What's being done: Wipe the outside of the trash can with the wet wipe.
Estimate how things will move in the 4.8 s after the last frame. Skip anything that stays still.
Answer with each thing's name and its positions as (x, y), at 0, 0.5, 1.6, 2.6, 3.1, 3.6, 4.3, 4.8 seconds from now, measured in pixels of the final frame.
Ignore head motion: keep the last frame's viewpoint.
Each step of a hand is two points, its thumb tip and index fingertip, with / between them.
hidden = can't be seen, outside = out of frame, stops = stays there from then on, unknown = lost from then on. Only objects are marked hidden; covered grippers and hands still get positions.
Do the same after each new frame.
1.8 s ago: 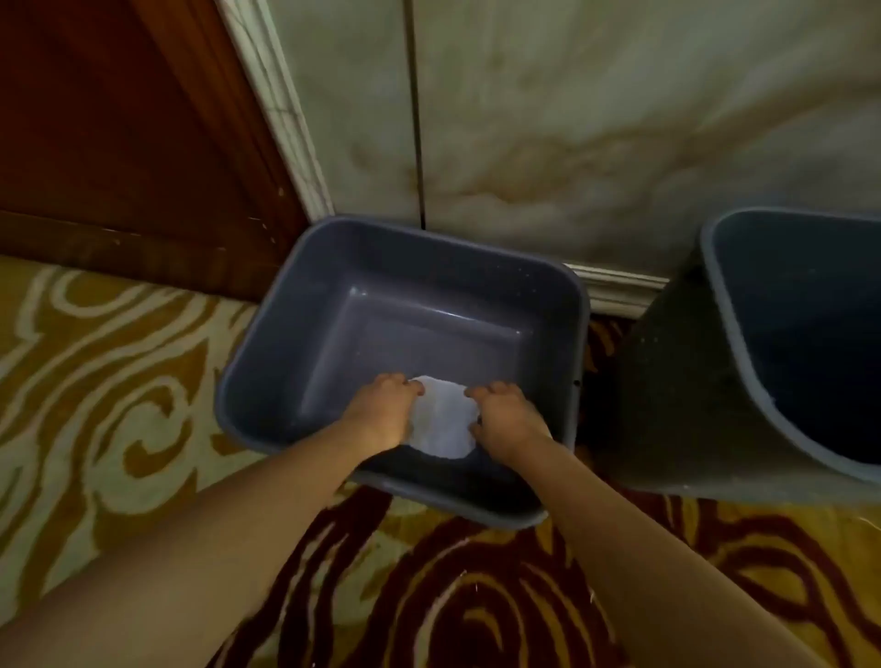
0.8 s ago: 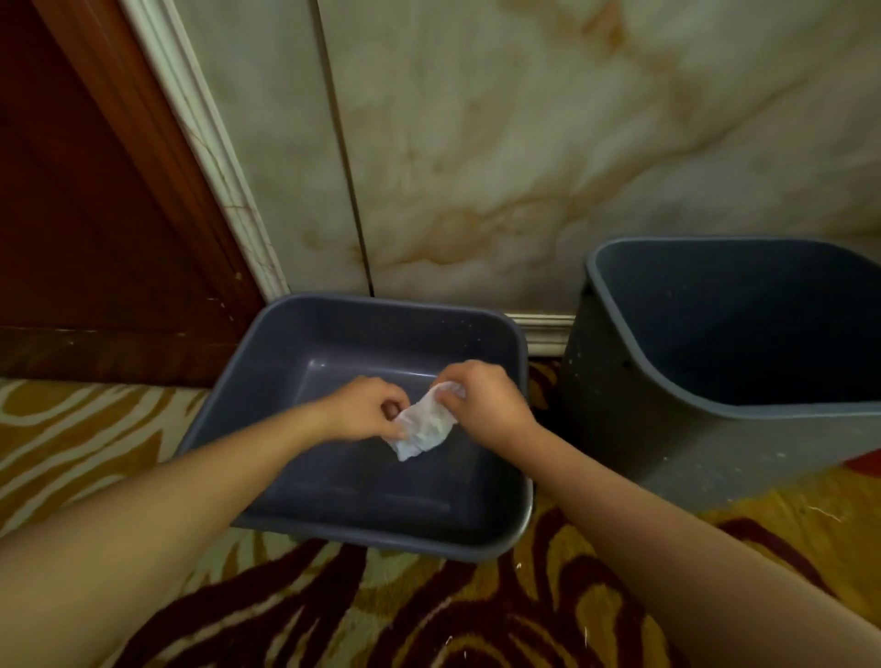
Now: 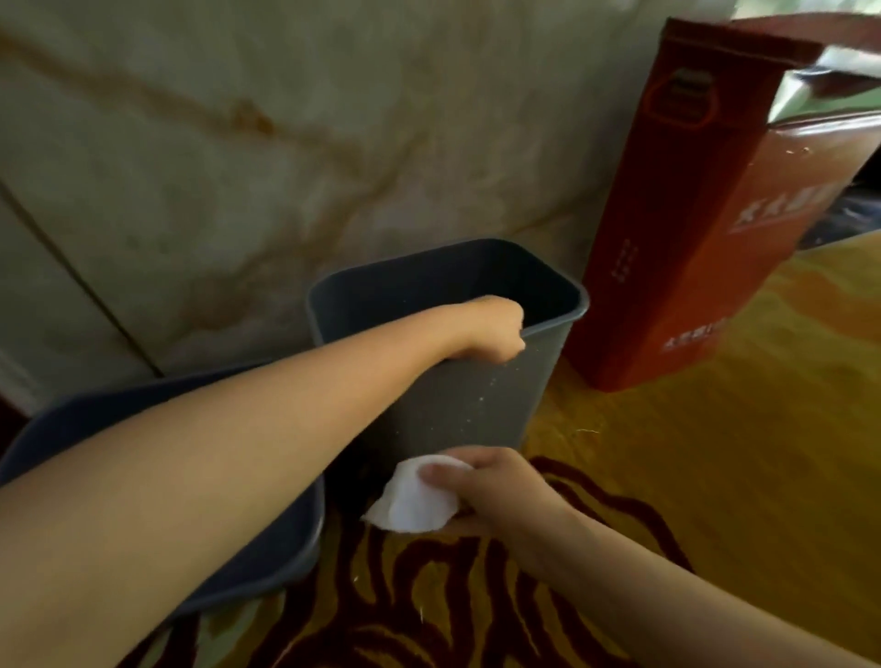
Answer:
white wet wipe: (414, 496) (568, 276) (458, 321) (518, 419) (490, 358) (600, 391) (527, 273) (597, 396)
grey plastic trash can: (447, 372) (425, 370) (453, 396) (441, 387) (446, 392) (443, 398) (437, 379) (421, 392)
left hand: (523, 341)/(504, 354) (447, 256)/(445, 285) (433, 287)/(435, 293) (436, 273)/(426, 278) (443, 274)/(436, 280) (446, 274)/(446, 282) (443, 307)/(470, 298) (454, 203)/(469, 259)
right hand: (426, 468)/(415, 469) (581, 272)/(563, 263) (436, 381)/(432, 330) (494, 478)/(493, 428) (463, 420)/(463, 369) (587, 400)/(599, 373) (531, 291)/(533, 250) (594, 406)/(600, 375)

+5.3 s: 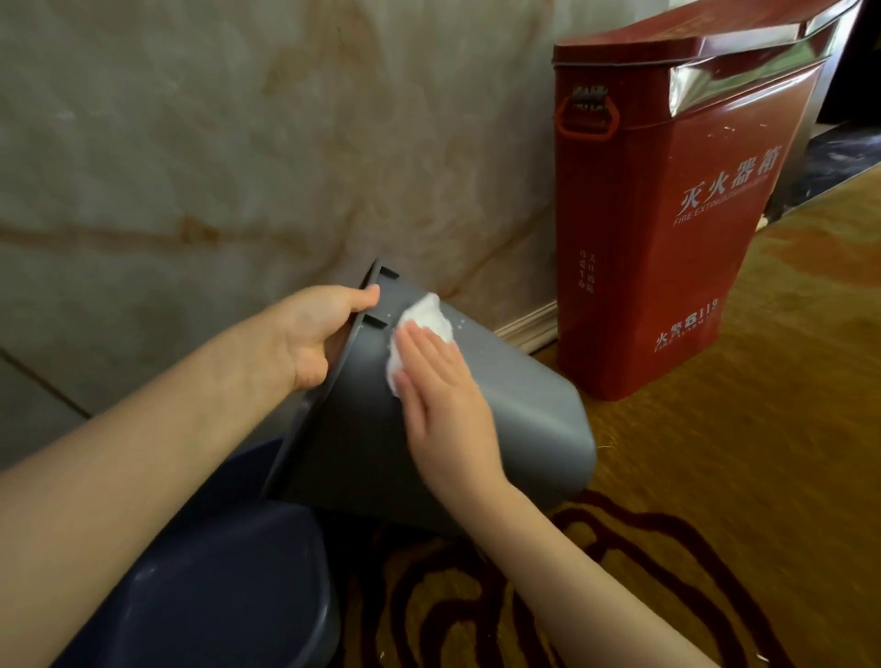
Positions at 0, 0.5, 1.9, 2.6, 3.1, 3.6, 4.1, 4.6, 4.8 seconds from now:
white wet wipe: (420, 331) (521, 347) (394, 330) (473, 358) (415, 382) (415, 389) (538, 382) (457, 339) (475, 360)
grey plastic trash can: (427, 413) (442, 399) (452, 400) (458, 398) (467, 396) (460, 399) (459, 403) (472, 427) (468, 423)
left hand: (387, 295)/(405, 321) (369, 329)/(398, 344) (369, 331)/(410, 347) (394, 341)/(431, 354) (402, 329)/(440, 364) (375, 333)/(415, 355) (364, 321)/(401, 346) (416, 282)/(417, 319) (420, 295)/(443, 333)
right hand: (400, 373)/(397, 325) (503, 370)/(501, 338) (391, 375)/(364, 330) (460, 401)/(447, 354) (406, 414)/(387, 380) (422, 425)/(405, 392) (522, 402)/(524, 359) (448, 380)/(444, 321) (491, 383)/(478, 334)

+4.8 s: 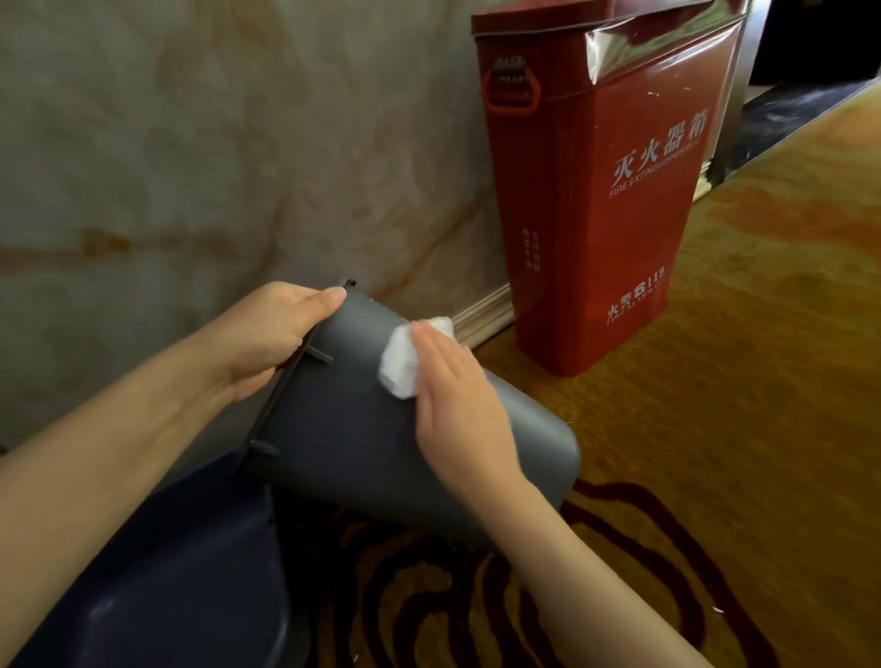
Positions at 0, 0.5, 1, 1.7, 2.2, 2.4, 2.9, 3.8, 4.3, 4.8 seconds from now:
white wet wipe: (412, 354) (493, 426) (365, 353) (410, 376) (512, 453) (535, 468) (425, 326) (454, 324) (516, 349) (520, 389)
grey plastic trash can: (406, 420) (392, 445) (394, 446) (392, 450) (376, 454) (384, 450) (406, 440) (420, 418) (415, 433) (398, 453)
left hand: (344, 291)/(371, 330) (309, 336)/(346, 365) (327, 374)/(360, 391) (325, 389)/(345, 401) (311, 358)/(337, 390) (337, 324)/(349, 336) (383, 338)/(408, 341) (357, 356)/(382, 331) (318, 395)/(341, 363) (344, 292)/(356, 309)
right hand: (429, 376)/(412, 327) (483, 433)/(475, 396) (346, 378)/(344, 332) (398, 398)/(388, 357) (494, 469)/(491, 427) (517, 477)/(519, 439) (407, 357)/(406, 306) (440, 353)/(435, 308) (524, 349)/(508, 329) (511, 396)/(499, 359)

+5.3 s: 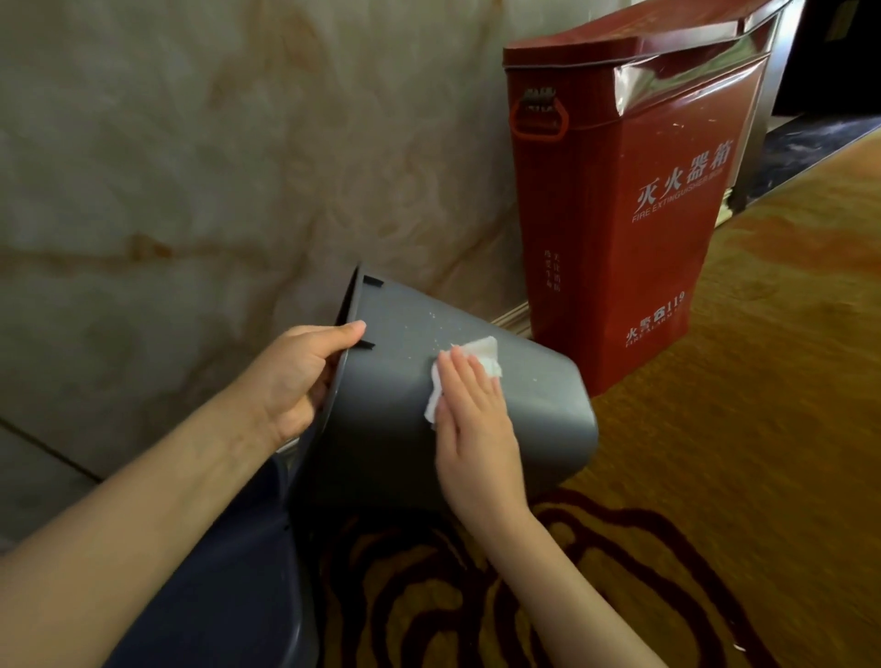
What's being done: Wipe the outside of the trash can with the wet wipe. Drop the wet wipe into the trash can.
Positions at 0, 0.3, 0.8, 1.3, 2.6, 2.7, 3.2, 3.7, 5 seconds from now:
white wet wipe: (465, 368) (396, 328) (580, 402) (391, 323) (484, 441) (521, 480) (560, 478) (408, 414) (344, 393)
grey plastic trash can: (434, 399) (434, 401) (421, 409) (436, 412) (411, 452) (412, 450) (414, 445) (413, 456) (331, 444)
left hand: (369, 330)/(389, 346) (365, 331)/(396, 337) (348, 355)/(374, 359) (346, 385)/(372, 340) (365, 332)/(364, 350) (360, 334)/(357, 349) (355, 345)/(358, 358) (342, 361)/(349, 374) (293, 477)/(314, 440)
right hand: (441, 394)/(440, 341) (371, 355)/(365, 307) (565, 405)/(565, 375) (374, 352)/(365, 306) (471, 459)/(461, 408) (506, 493)/(500, 448) (566, 471)/(567, 458) (395, 452)/(384, 399) (342, 374)/(330, 379)

